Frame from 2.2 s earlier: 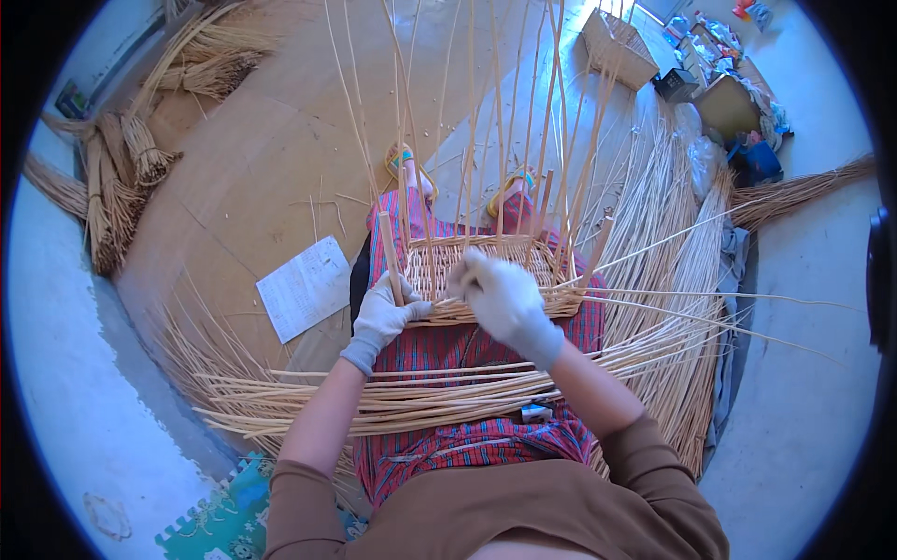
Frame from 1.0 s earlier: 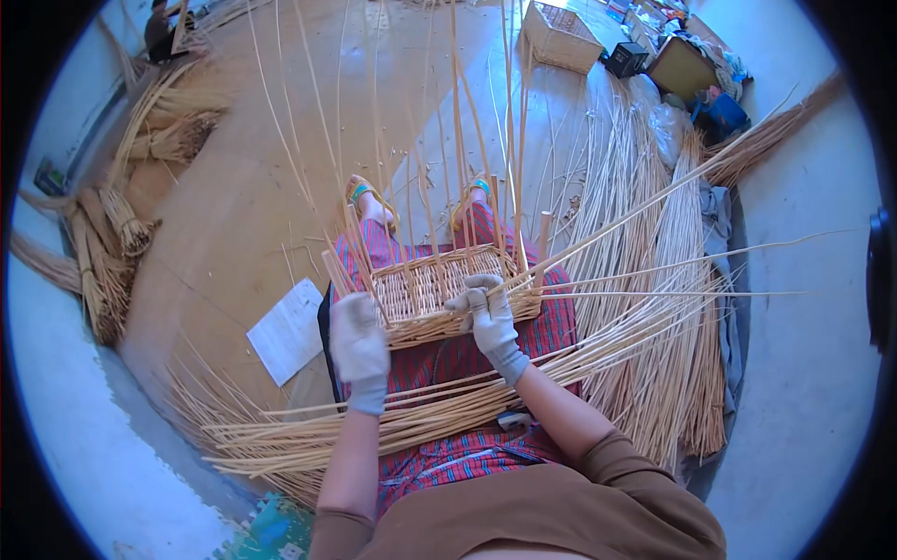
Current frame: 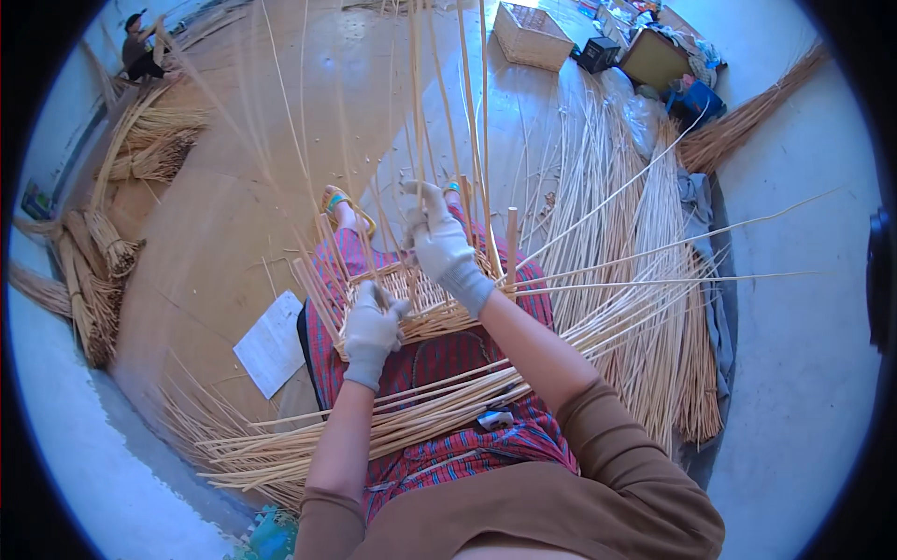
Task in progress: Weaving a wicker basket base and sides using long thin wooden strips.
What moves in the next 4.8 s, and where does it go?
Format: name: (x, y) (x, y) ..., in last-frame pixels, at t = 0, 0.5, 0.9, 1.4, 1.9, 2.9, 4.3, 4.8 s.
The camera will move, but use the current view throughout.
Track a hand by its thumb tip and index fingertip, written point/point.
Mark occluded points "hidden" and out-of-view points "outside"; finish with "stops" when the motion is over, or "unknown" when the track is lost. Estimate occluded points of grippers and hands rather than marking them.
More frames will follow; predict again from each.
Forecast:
long thin wicker strip: (418, 126) (609, 221) (636, 235) (659, 246) hidden hidden hidden hidden
long thin wicker strip: hidden hidden hidden hidden hidden (570, 271) (615, 243) (635, 260)
left hand: (405, 302)/(387, 301) (411, 284)/(386, 297) (420, 275)/(415, 268) (456, 283)/(446, 297) (365, 374)/(363, 364) (349, 344)/(336, 322) (389, 297)/(376, 320) (422, 281)/(422, 293)
right hand: (405, 220)/(413, 185) (481, 293)/(480, 285) (549, 265)/(563, 254) (524, 240)/(531, 221) (479, 275)/(476, 262) (481, 289)/(485, 289) (480, 287)/(459, 298) (501, 282)/(508, 278)

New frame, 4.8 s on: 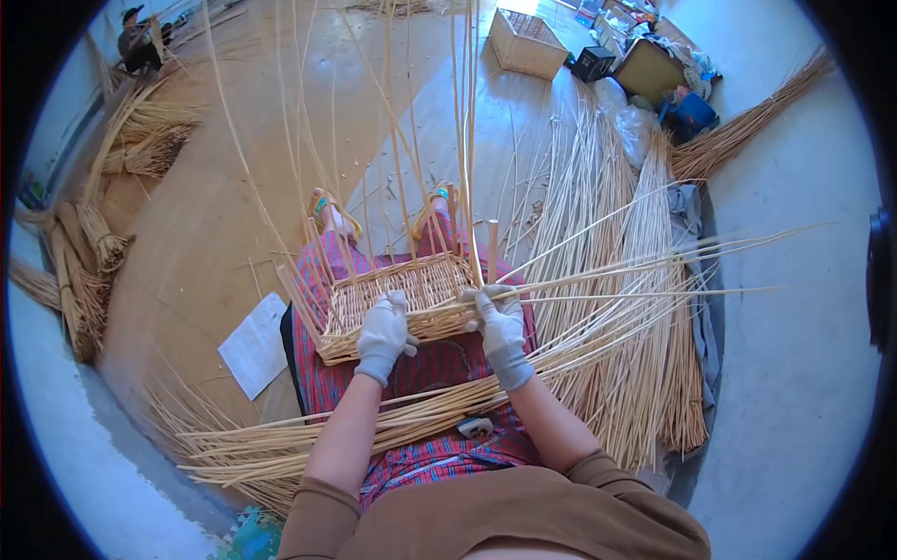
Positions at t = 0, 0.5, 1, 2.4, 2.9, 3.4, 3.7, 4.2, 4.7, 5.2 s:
unfinished wicker basket: (402, 304) (398, 312) (410, 303) (394, 308) (411, 308) (427, 302) (410, 307) stops
long thin wicker strip: (617, 269) (375, 145) (638, 202) (625, 183) (287, 316) hidden hidden hidden hidden hidden
long thin wicker strip: hidden hidden hidden hidden hidden hidden (413, 400) (468, 317) (446, 517) (441, 516)
left hand: (402, 289)/(403, 301) (410, 295)/(413, 312) (402, 271)/(386, 268) (448, 326)/(467, 278) (391, 275)/(397, 281) (395, 289)/(388, 257) (296, 396)/(297, 386) (285, 387)/(293, 364) (270, 355)/(265, 335) (333, 359)/(328, 330)
right hand: (481, 291)/(488, 287) (415, 226)/(414, 183) (513, 284)/(517, 279) (538, 265)/(537, 250) (474, 295)/(497, 275) (483, 266)/(495, 261) (477, 380)/(478, 362) (472, 347)/(467, 337) (313, 482)/(304, 465) (319, 456)/(313, 443)

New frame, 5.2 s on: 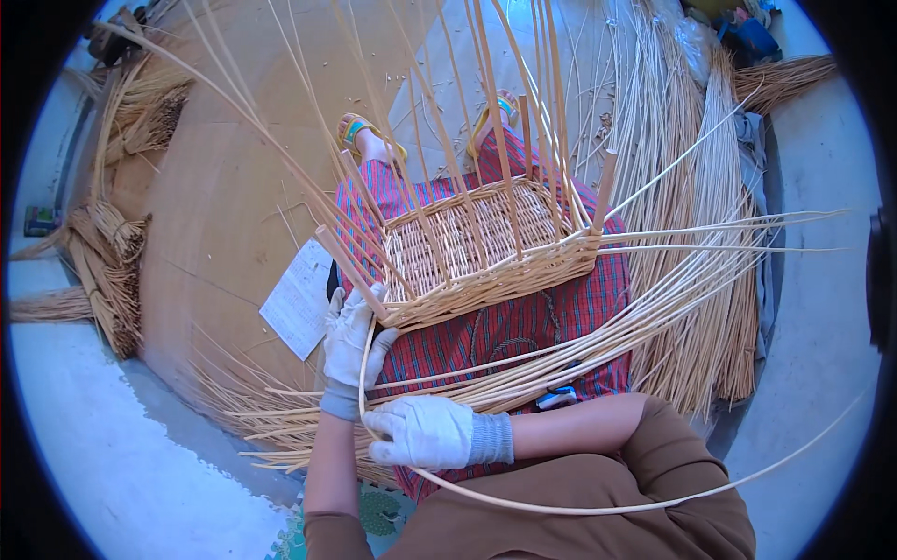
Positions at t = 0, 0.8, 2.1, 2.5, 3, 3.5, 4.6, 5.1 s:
long thin wicker strip: (526, 507) (535, 508) (623, 160) (454, 116) (673, 151) (683, 211) (704, 231) (728, 224)
left hand: (392, 327)/(382, 293) (336, 277)/(377, 286) (407, 298)/(390, 288) (406, 291)/(391, 291) (409, 267)/(384, 286) (437, 261)/(416, 257) (465, 242)/(432, 264) (519, 239)/(510, 232)
right hand: (392, 456)/(385, 444) (406, 448)/(385, 436) (456, 256)/(451, 229) (459, 242)/(455, 206) (490, 282)/(477, 284) (546, 238)/(556, 233) (584, 216)/(566, 213) (599, 225)/(616, 205)

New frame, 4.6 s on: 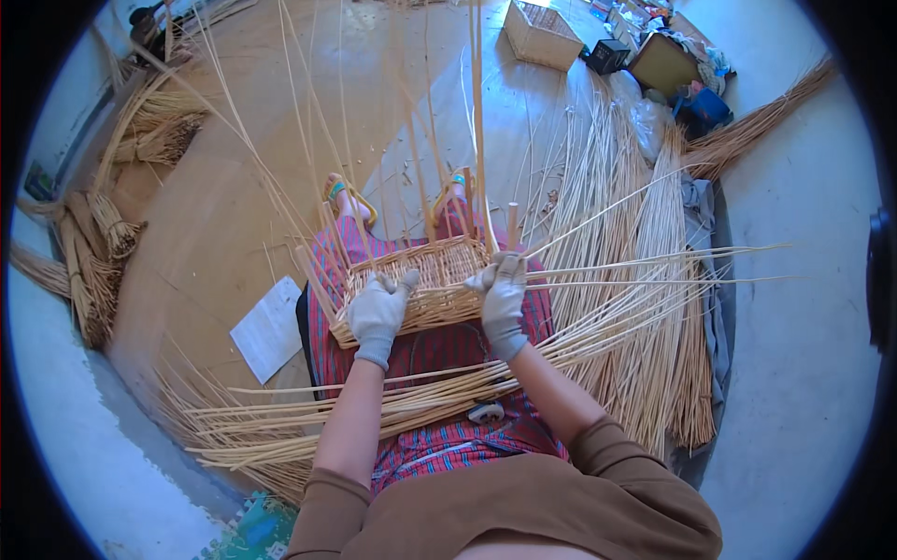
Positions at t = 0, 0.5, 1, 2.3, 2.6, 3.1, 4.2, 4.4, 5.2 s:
unfinished wicker basket: (418, 288) (430, 286) (432, 287) (480, 351) (456, 324) (449, 308) (473, 298) stops
long thin wicker strip: (617, 265) (639, 256) (638, 256) hidden hidden hidden hidden hidden hidden
long thin wicker strip: hidden hidden hidden hidden hidden hidden (415, 355) (556, 281) (649, 303)
left hand: (412, 279)/(386, 298) (456, 279)/(450, 276) (452, 274)/(443, 279) (310, 339)/(299, 302) (264, 341)/(317, 353) (333, 293)/(320, 273) (446, 310)/(484, 271) (340, 329)/(348, 310) (464, 316)/(458, 283)
right hand: (509, 259)/(494, 257) (520, 265)/(534, 248) (513, 305)/(519, 288) (465, 377)/(476, 316) (466, 363)/(488, 322) (453, 326)/(472, 281) (472, 360)/(484, 353) (613, 284)/(620, 278) (600, 298)/(608, 295)

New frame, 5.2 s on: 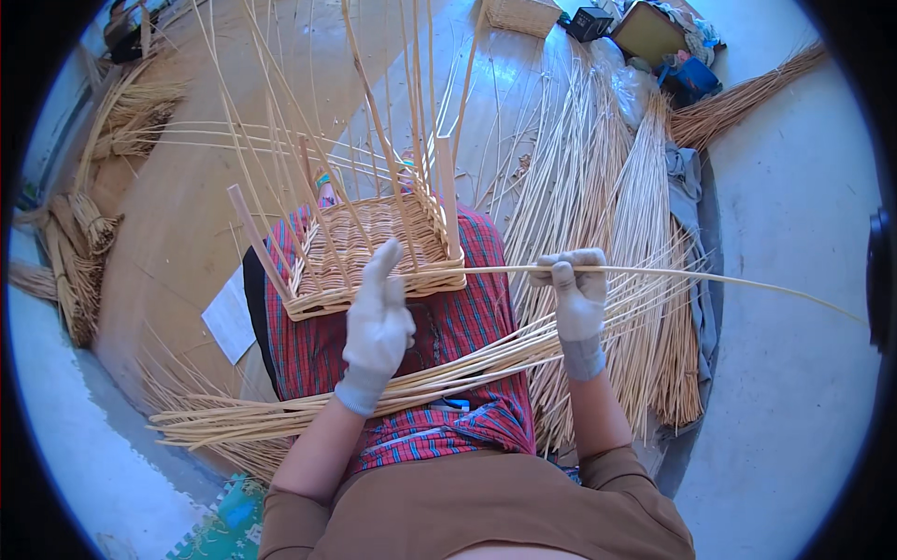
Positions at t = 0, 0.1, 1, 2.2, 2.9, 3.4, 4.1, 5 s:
unfinished wicker basket: (371, 255) (369, 256) (375, 271) (359, 254) (359, 255) (371, 245) (354, 261) (362, 253)
long thin wicker strip: (617, 270) (596, 259) (480, 215) (543, 162) (266, 335) (198, 194) (485, 124) (470, 115)
left hand: (400, 285)/(395, 249) (427, 273)/(423, 251) (414, 280)/(393, 236) (427, 283)/(426, 229) (427, 278)/(422, 244) (364, 230)/(360, 240) (444, 318)/(450, 288) (323, 313)/(332, 318)
right hand: (558, 264)/(568, 260) (551, 255)/(557, 253) (495, 203)/(493, 209) (531, 184)/(498, 186) (373, 307)/(369, 287) (399, 267)/(421, 234) (429, 231)/(431, 223) (449, 294)/(438, 268)

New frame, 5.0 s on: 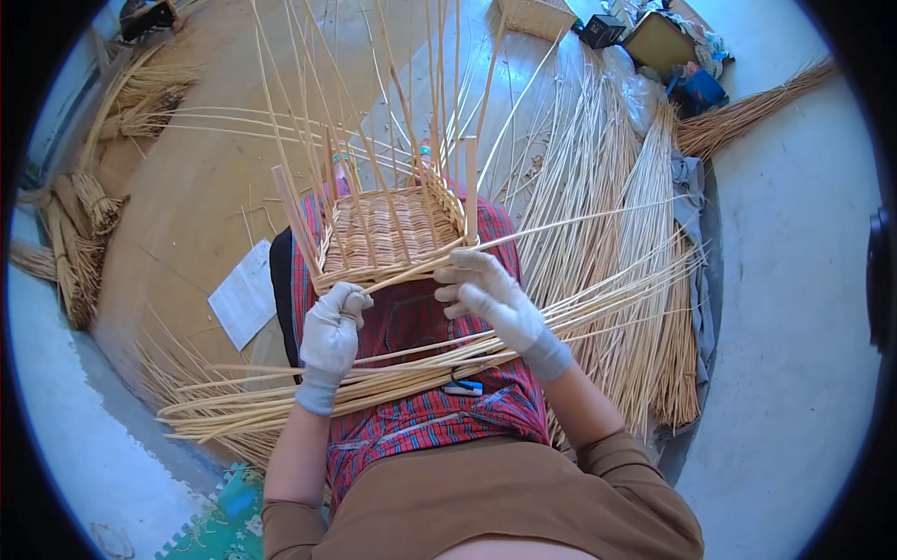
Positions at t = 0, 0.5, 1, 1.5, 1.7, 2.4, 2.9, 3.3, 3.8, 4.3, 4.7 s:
long thin wicker strip: (526, 232) (581, 239) (591, 209) (461, 117) (612, 199) (618, 192) stops
long thin wicker strip: hidden hidden hidden hidden hidden hidden hidden hidden hidden (502, 298) (572, 235)
left hand: (350, 293)/(358, 298) (338, 273)/(344, 263) (419, 253)/(408, 244) (415, 246)/(406, 251) (434, 245)/(409, 248) (403, 266)/(396, 221) (402, 264)/(410, 225) (401, 259)/(427, 215) (358, 305)/(354, 277) (379, 324)/(383, 311) (350, 287)/(331, 250)
right hand: (481, 278)/(470, 252) (520, 248)/(524, 241) (483, 237)/(487, 233) (481, 204)/(487, 175) (518, 216)/(506, 211) (419, 272)/(436, 211) (421, 255)/(442, 206) (507, 119)/(456, 138) (439, 345)/(439, 328) (431, 312)/(425, 295) (536, 235)/(535, 230)

